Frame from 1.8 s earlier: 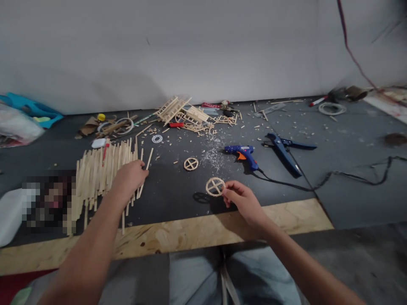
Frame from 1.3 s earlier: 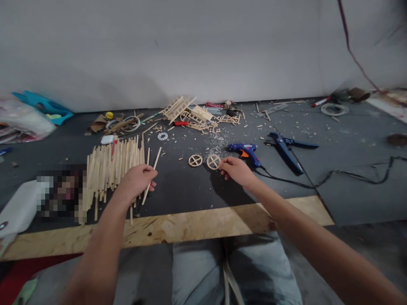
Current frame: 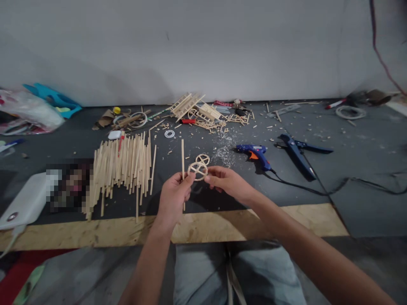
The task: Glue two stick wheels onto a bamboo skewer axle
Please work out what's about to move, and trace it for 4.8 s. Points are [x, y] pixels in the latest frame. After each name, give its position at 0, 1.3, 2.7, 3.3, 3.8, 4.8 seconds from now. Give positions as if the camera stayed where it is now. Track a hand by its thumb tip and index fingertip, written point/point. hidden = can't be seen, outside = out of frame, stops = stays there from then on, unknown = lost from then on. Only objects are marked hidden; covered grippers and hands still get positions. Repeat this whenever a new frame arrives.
four-spoke wooden stick wheel: [198, 171] [181, 156] [163, 73] [220, 140] [182, 138] [190, 143]
long bamboo skewer: [183, 175] [170, 157] [141, 65] [204, 125] [166, 137] [183, 148]
left hand: [195, 175]/[192, 182] [182, 159]/[177, 161] [167, 79]/[162, 87] [217, 140]/[211, 145] [181, 142]/[176, 144] [192, 155]/[188, 154]
right hand: [205, 179]/[201, 176] [268, 176]/[269, 182] [270, 180]/[267, 184] [252, 149]/[236, 154] [335, 129]/[327, 137] [345, 191]/[335, 189]

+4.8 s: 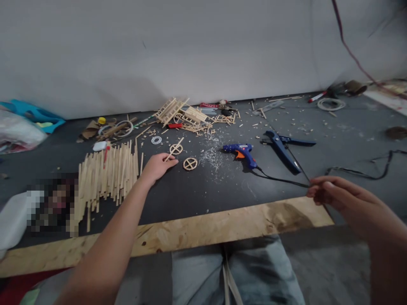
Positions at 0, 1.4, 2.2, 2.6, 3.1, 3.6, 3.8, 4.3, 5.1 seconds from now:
long bamboo skewer: [169, 155] [195, 197] [213, 217] [218, 220] [214, 218] [208, 213] [204, 213] [209, 203] [209, 203]
dark blue cutting pliers: [282, 146] hidden [243, 195] [242, 191] [236, 203] [239, 185] [238, 187] [230, 208] [221, 209]
left hand: [178, 161]/[175, 160] [199, 194]/[203, 195] [215, 214]/[222, 213] [219, 217]/[227, 218] [217, 212]/[224, 215] [211, 214]/[215, 211] [208, 213]/[214, 210] [207, 212]/[214, 215] [208, 213]/[212, 220]

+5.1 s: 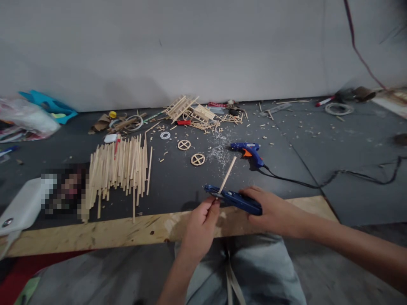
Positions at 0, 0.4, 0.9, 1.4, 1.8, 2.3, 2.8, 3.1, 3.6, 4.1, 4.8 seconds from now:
long bamboo skewer: [218, 195] [216, 196] [211, 197] [213, 194] [214, 192] [176, 180] hidden hidden hidden hidden hidden
short bamboo skewer piece: hidden hidden hidden hidden hidden [196, 146] [196, 146] [196, 146] [195, 147] [196, 148] [224, 146]
dark blue cutting pliers: [233, 197] [231, 196] [228, 194] [230, 193] [231, 192] [262, 155] [284, 144] [287, 146] stops
left hand: [217, 203]/[221, 211] [217, 203]/[222, 202] [214, 200]/[219, 202] [216, 196]/[219, 199] [216, 194]/[220, 196] [180, 177]/[183, 172] [179, 156]/[175, 149] [185, 148]/[180, 139] [183, 150]/[177, 138] [183, 151]/[177, 140] [191, 151]/[190, 149]
right hand: [253, 215]/[236, 198] [247, 209]/[237, 198] [238, 205]/[239, 203] [240, 202]/[243, 204] [241, 199]/[246, 202] [263, 163]/[268, 166] [279, 147]/[290, 139] [268, 140]/[272, 131] [202, 143]/[197, 143] [199, 144]/[197, 146] [222, 150]/[221, 153]

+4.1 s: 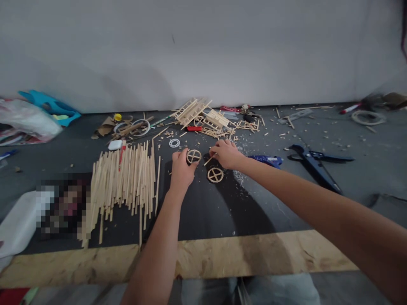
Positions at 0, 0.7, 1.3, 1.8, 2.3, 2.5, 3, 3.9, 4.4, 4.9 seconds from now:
four-spoke wooden stick wheel: [194, 157] [208, 165] [236, 207] [236, 210] [234, 210] [232, 208] [210, 206] stops
short bamboo skewer piece: [211, 158] [250, 163] [252, 207] [252, 207] [252, 207] [252, 207] [252, 207] [230, 215] [235, 226] [239, 227]
blue hot glue gun: [267, 161] [267, 161] [267, 161] [271, 160] [293, 151] [296, 160] [284, 185] [309, 213] [301, 223] [303, 224]
left hand: [196, 162]/[190, 149] [210, 167]/[207, 163] [239, 218]/[230, 200] [238, 220]/[227, 201] [237, 221]/[225, 201] [234, 219]/[222, 200] [239, 217]/[249, 205] [233, 218]/[239, 208] [236, 231]/[242, 222] [241, 232]/[247, 223]
right hand: [214, 155]/[211, 156] [250, 170]/[246, 172] [275, 194]/[272, 192] [277, 172]/[278, 173] [290, 170]/[284, 164] [291, 183]/[288, 175] [279, 202]/[276, 196] [303, 229]/[303, 238] [295, 246]/[305, 259] [298, 247]/[304, 260]

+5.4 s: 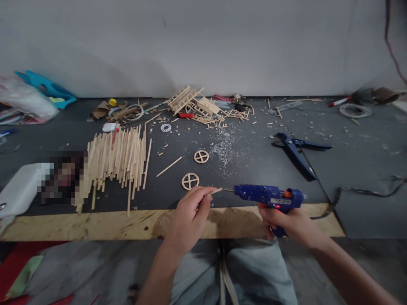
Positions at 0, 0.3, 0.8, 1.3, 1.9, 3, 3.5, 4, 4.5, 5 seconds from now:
short bamboo skewer piece: [210, 193] [210, 192] [170, 183] [161, 187] [164, 187] [168, 188] [169, 188] [170, 189] [174, 180] [180, 178]
blue hot glue gun: [270, 198] [269, 198] [255, 187] [217, 182] [215, 182] [221, 181] [260, 138] [253, 145] [246, 146] [246, 146]
left hand: [209, 197]/[217, 192] [209, 194]/[214, 188] [172, 188]/[173, 176] [164, 187]/[167, 181] [166, 187]/[171, 182] [170, 188]/[176, 185] [171, 189]/[178, 185] [173, 188]/[177, 183] [179, 182]/[179, 176] [183, 181]/[184, 177]

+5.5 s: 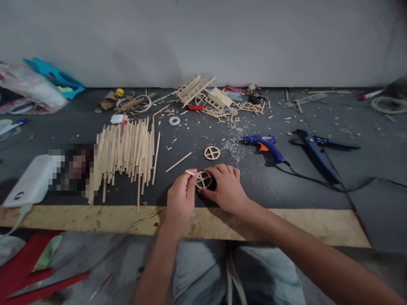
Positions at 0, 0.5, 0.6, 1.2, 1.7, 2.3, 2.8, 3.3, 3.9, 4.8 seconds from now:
right hand: [201, 190]/[204, 172] [201, 189]/[204, 172] [201, 189]/[204, 172] [202, 189]/[205, 172] [202, 188]/[205, 173] [202, 188]/[205, 173] [202, 188]/[205, 173] [201, 188]/[205, 173] [202, 189]/[206, 172] [214, 179]/[210, 164]

